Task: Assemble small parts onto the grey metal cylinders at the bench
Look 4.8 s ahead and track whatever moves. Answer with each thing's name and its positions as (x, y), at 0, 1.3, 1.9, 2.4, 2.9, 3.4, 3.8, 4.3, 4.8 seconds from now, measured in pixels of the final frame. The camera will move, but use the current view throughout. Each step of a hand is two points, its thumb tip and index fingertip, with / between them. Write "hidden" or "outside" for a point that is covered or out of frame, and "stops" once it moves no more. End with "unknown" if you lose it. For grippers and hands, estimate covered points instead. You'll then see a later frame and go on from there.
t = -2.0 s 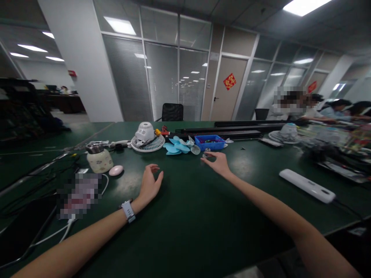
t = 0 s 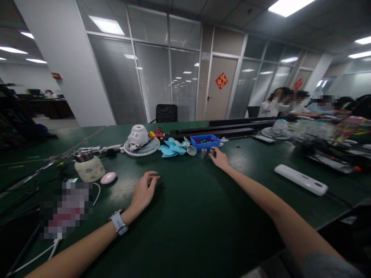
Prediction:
grey metal cylinder: (203, 154) (203, 154) (205, 153) (183, 175) (181, 176) (184, 173) (203, 151) stops
tiny dark metal part: hidden hidden hidden hidden hidden hidden hidden (165, 185) (186, 154)
left hand: (156, 177)/(157, 174) (158, 185)/(153, 179) (158, 185)/(154, 180) (174, 179)/(170, 173) (177, 168)/(170, 163) (169, 184)/(167, 171) (163, 178)/(164, 172) (157, 176)/(156, 169) (158, 176)/(156, 170)
right hand: (211, 154)/(212, 147) (213, 148)/(213, 148) (201, 154)/(205, 150) (181, 181)/(182, 172) (179, 183)/(182, 173) (182, 176)/(183, 169) (200, 152)/(202, 148) (173, 175)/(172, 170) (187, 155)/(187, 154)

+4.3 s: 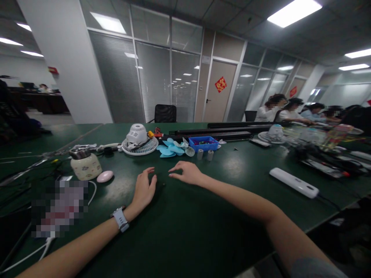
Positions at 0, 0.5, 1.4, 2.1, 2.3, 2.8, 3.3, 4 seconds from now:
grey metal cylinder: (210, 155) (210, 155) (210, 155) (194, 165) (179, 176) (178, 179) (188, 170) (211, 154)
tiny dark metal part: (163, 185) (185, 155) hidden hidden hidden hidden hidden (165, 186)
left hand: (155, 175)/(154, 169) (156, 176)/(154, 170) (156, 176)/(154, 170) (161, 176)/(157, 168) (171, 177)/(167, 166) (176, 170)/(170, 159) (167, 186)/(163, 170) (154, 184)/(152, 177)
right hand: (172, 175)/(170, 170) (186, 156)/(186, 154) (207, 147)/(208, 144) (192, 170)/(191, 160) (177, 184)/(174, 168) (174, 187)/(172, 177) (184, 176)/(186, 167) (209, 154)/(215, 146)

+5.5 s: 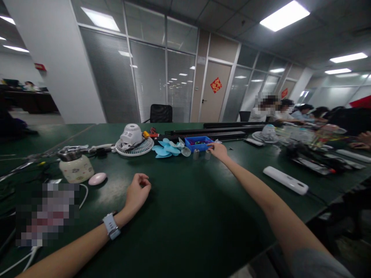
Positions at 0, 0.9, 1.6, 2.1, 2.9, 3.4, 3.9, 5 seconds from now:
grey metal cylinder: (196, 155) (196, 155) (181, 177) (177, 180) (197, 153) stops
tiny dark metal part: (160, 188) (160, 188) (160, 188) (160, 188) (160, 188) (160, 188) (168, 177) hidden
left hand: (148, 185)/(147, 178) (148, 185)/(148, 178) (167, 180)/(163, 173) (172, 174)/(167, 168) (153, 182)/(153, 176) (145, 183)/(148, 177) stops
right hand: (209, 149)/(208, 146) (204, 149)/(205, 145) (180, 180)/(183, 174) (175, 186)/(181, 180) (195, 150)/(199, 150) (172, 172)/(171, 167) (170, 175)/(169, 173) (205, 156)/(207, 148)

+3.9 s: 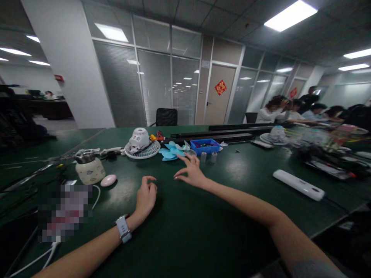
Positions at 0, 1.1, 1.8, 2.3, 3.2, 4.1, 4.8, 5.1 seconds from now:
grey metal cylinder: (213, 158) (213, 157) (180, 181) (178, 185) (213, 150) (213, 156) stops
tiny dark metal part: (174, 178) hidden hidden hidden hidden (164, 192) (166, 190) hidden
left hand: (153, 185)/(155, 180) (153, 184)/(155, 179) (169, 183)/(164, 174) (182, 176)/(175, 166) (166, 186)/(161, 175) (156, 180)/(151, 176) (159, 181)/(150, 179) (160, 180)/(149, 180)
right hand: (177, 177)/(176, 174) (211, 158)/(213, 150) (178, 190)/(174, 177) (176, 192)/(174, 181) (209, 151)/(212, 146) (171, 189)/(166, 182) (168, 191)/(166, 189) (208, 150)/(206, 150)

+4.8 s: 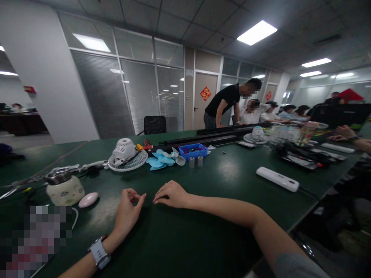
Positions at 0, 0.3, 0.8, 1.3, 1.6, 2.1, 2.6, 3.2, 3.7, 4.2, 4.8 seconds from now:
grey metal cylinder: (192, 162) (192, 162) (192, 162) (192, 162) (192, 162) (192, 162) (192, 160) (171, 190) (170, 193) (189, 165) (190, 164)
left hand: (146, 194)/(135, 193) (146, 193)/(135, 195) (147, 193)/(136, 193) (148, 193)/(137, 193) (148, 194)/(137, 193) (147, 193)/(136, 193) (146, 193)/(136, 192) (173, 189)/(167, 181) (157, 199)/(150, 190) (157, 201)/(151, 189) (144, 191)/(141, 188)
right hand: (156, 204)/(154, 202) (194, 156)/(193, 156) (200, 156)/(199, 157) (200, 155)/(199, 155) (200, 156)/(199, 156) (185, 165)/(187, 155) (188, 164)/(190, 155) (170, 202)/(166, 181) (168, 202)/(166, 186) (187, 164)/(187, 160) (178, 167)/(178, 160)

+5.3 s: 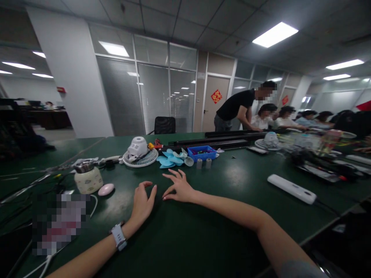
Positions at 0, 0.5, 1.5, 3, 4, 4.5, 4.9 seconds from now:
grey metal cylinder: (209, 163) (209, 163) (209, 162) (188, 187) (210, 162) stops
left hand: (156, 186)/(152, 184) (156, 187)/(151, 185) (156, 188)/(151, 185) (185, 179)/(180, 172) (159, 186)/(155, 185) (157, 186)/(152, 184) (157, 187)/(152, 184)
right hand: (165, 199)/(164, 194) (202, 157)/(202, 157) (207, 164)/(208, 159) (186, 195)/(185, 184) (207, 163)/(210, 160) (185, 180)/(183, 173) (169, 195)/(169, 192)

